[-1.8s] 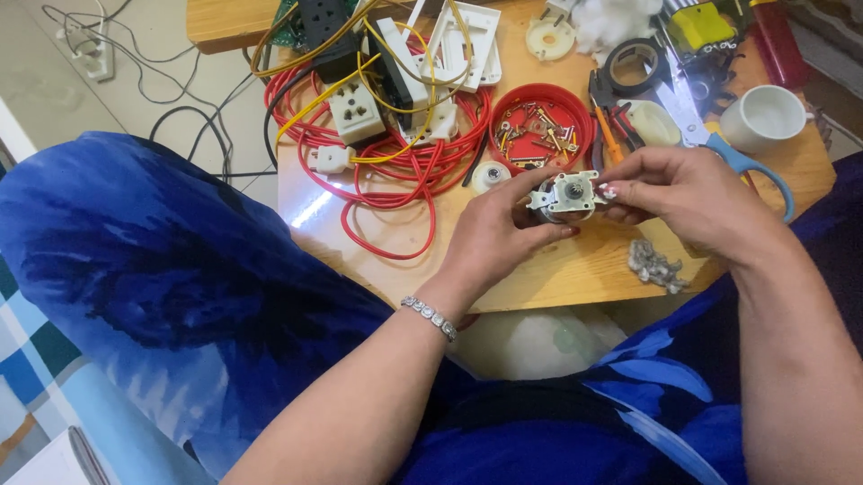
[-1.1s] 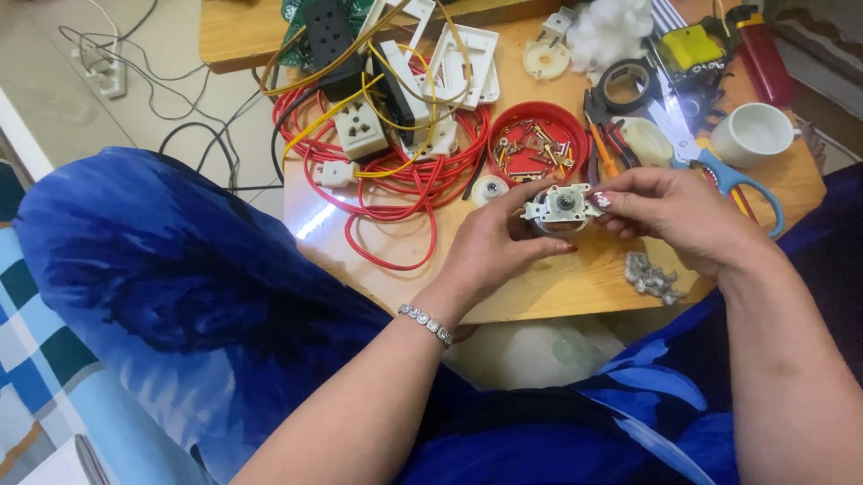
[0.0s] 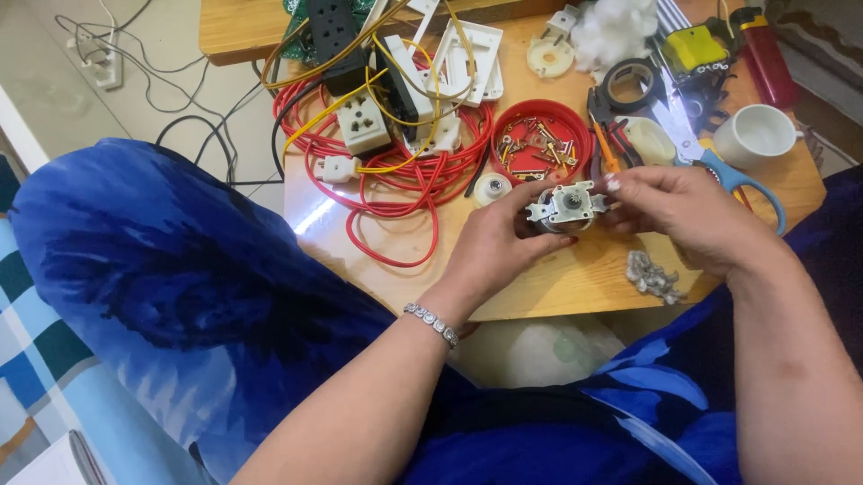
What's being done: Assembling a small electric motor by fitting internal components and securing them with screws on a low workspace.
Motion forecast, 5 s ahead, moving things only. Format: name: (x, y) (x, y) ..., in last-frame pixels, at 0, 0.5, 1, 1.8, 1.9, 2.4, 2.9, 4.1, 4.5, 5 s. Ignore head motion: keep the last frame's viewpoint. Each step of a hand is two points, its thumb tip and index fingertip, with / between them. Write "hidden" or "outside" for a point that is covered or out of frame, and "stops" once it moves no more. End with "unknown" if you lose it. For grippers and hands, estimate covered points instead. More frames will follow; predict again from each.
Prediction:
small electric motor with white end bracket: (566, 207) (551, 198) stops
left hand: (564, 248)/(555, 179) (558, 238)/(535, 181) stops
right hand: (619, 187)/(603, 192) (589, 152)/(582, 144) (589, 146)/(555, 148) (595, 127)/(572, 129) (600, 133)/(572, 132) (600, 142)/(570, 140) (602, 159)/(573, 154) (573, 157)/(576, 151) (574, 145)/(575, 140) (572, 154)/(578, 152)

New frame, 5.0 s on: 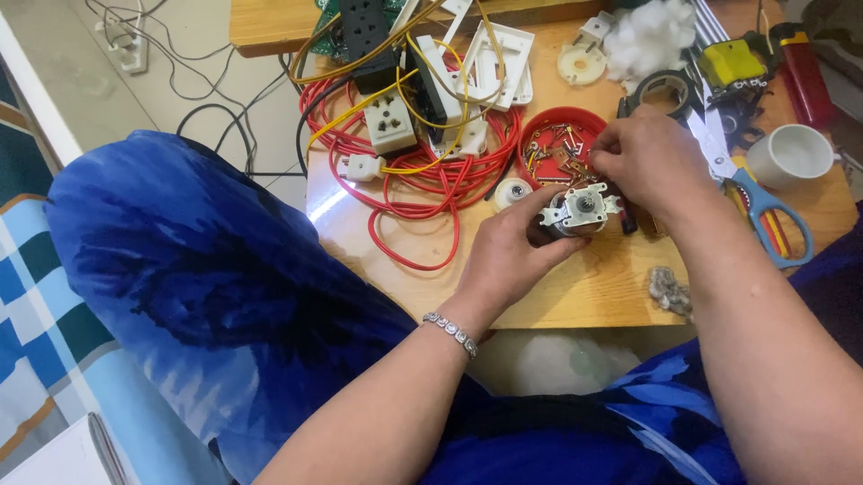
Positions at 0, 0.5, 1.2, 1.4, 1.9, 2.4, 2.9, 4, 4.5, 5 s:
small metal screw: hidden hidden (600, 167) (614, 158) (609, 187) (605, 195) (631, 172) (602, 157) hidden hidden
right hand: (597, 160)/(602, 158) (597, 161)/(597, 152) (612, 168)/(607, 160) (628, 155)/(624, 141) (631, 189)/(621, 176) (632, 202)/(614, 181) (649, 180)/(643, 170) (615, 153)/(616, 140) (577, 134)/(580, 126) (593, 139)/(593, 132)

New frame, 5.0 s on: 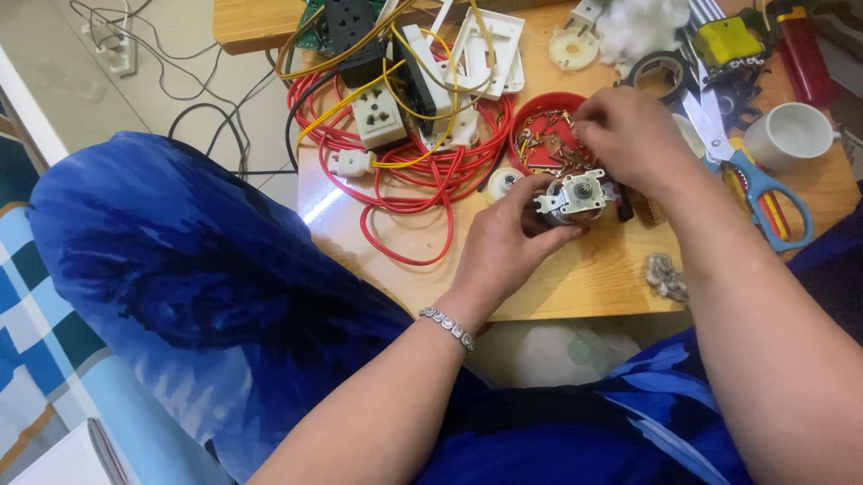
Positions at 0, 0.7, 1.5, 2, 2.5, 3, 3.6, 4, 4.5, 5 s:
small electric motor with white end bracket: (577, 197) (572, 200) (570, 206) (560, 201) (562, 201) (564, 199) (565, 197) (567, 201) (572, 201) (573, 198)
long silver screw: (569, 123) (624, 180) (604, 166) (600, 210) (591, 205) (586, 205) (588, 204) (615, 195) (634, 187) (623, 188)
left hand: (574, 238)/(554, 181) (584, 242)/(549, 186) (581, 246)/(560, 165) (588, 237)/(544, 174) (588, 240)/(546, 170) (589, 239)/(544, 162) (591, 240)/(546, 161) (588, 240)/(548, 174) (585, 237)/(555, 176) (591, 235)/(554, 182)
right hand: (583, 130)/(584, 122) (653, 169)/(634, 170) (629, 160)/(614, 152) (620, 210)/(615, 200) (609, 204)/(605, 197) (608, 205)/(606, 194) (606, 207)/(607, 196) (642, 188)/(629, 186) (652, 180)/(636, 180) (646, 176)/(630, 177)

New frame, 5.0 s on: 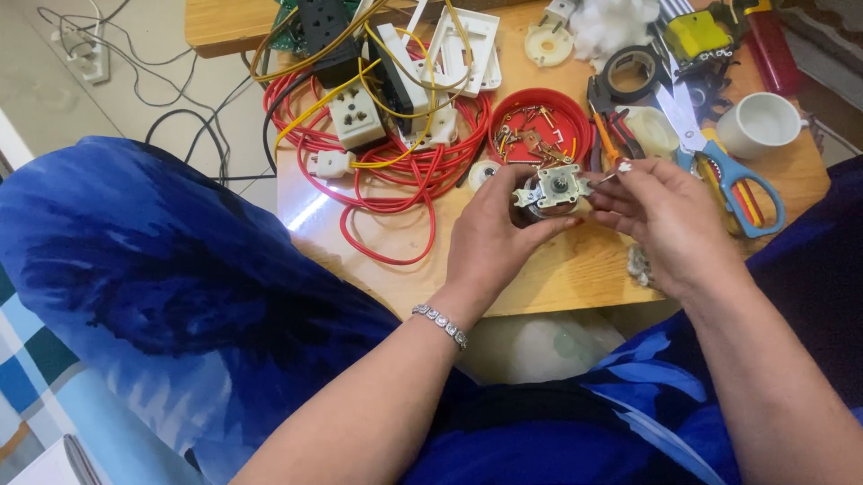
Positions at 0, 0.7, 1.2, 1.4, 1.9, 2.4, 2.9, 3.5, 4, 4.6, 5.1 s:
long silver screw: (604, 179) (588, 180) (583, 177) (581, 177) (584, 179) (584, 184) (574, 183) (580, 184) (583, 181) (597, 177) (591, 184)
left hand: (573, 226)/(536, 175) (565, 231)/(535, 178) (564, 232)/(536, 178) (564, 233)/(536, 179) (563, 232)/(536, 180) (564, 234)/(534, 179) (563, 234)/(534, 180) (563, 231)/(535, 180) (562, 232)/(539, 175) (563, 214)/(535, 170) (528, 202)/(529, 191)
right hand: (625, 167)/(610, 168) (611, 180)/(606, 165) (602, 184)/(594, 172) (602, 182)/(597, 171) (609, 196)/(589, 172) (601, 195)/(587, 168) (593, 188)/(596, 176) (597, 190)/(597, 176) (600, 188)/(589, 170) (615, 164)/(609, 166) (608, 168)/(601, 171)

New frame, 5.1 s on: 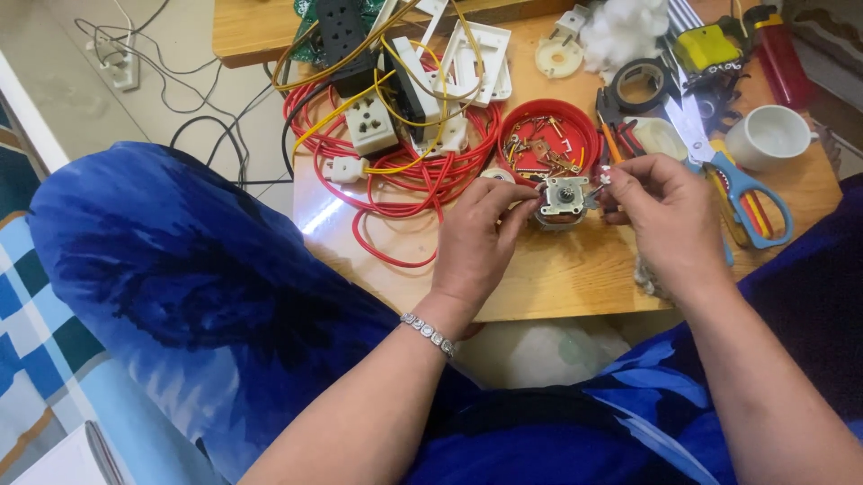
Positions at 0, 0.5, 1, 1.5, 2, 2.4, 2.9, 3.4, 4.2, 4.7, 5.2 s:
left hand: (532, 206)/(533, 196) (534, 208)/(532, 196) (528, 204)/(528, 185) (524, 200)/(530, 185) (542, 209)/(538, 173) (569, 241)/(564, 179) (534, 211)/(545, 172) (570, 245)/(548, 177) (567, 231)/(540, 183) (564, 227)/(535, 185) (562, 229)/(531, 185)
right hand: (612, 175)/(606, 177) (611, 174)/(604, 176) (604, 176)/(603, 177) (613, 174)/(607, 171) (608, 179)/(600, 165) (611, 184)/(619, 156) (600, 188)/(603, 164) (602, 185)/(601, 166) (591, 136)/(596, 125) (594, 138)/(599, 126) (585, 123)/(593, 116)

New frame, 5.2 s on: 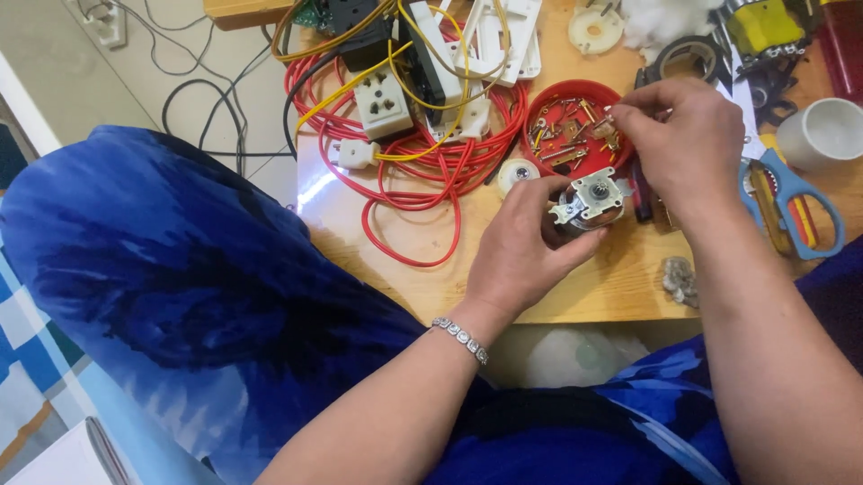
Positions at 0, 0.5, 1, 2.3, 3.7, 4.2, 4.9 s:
small electric motor with white end bracket: (591, 201) (587, 203) (585, 200) (581, 199) (599, 213) (601, 212) (609, 206)
short metal screw: hidden hidden hidden (591, 112) (636, 196) (629, 195) (635, 190)
left hand: (596, 237)/(564, 185) (594, 239)/(563, 187) (592, 234)/(560, 187) (590, 235)/(556, 186) (600, 251)/(586, 191) (609, 254)/(584, 187) (599, 230)/(595, 183)
right hand: (624, 114)/(632, 106) (579, 116)/(593, 104) (599, 113)/(607, 99) (605, 107)/(620, 106) (654, 203)/(644, 185) (646, 204)/(640, 185) (647, 199)/(641, 187)

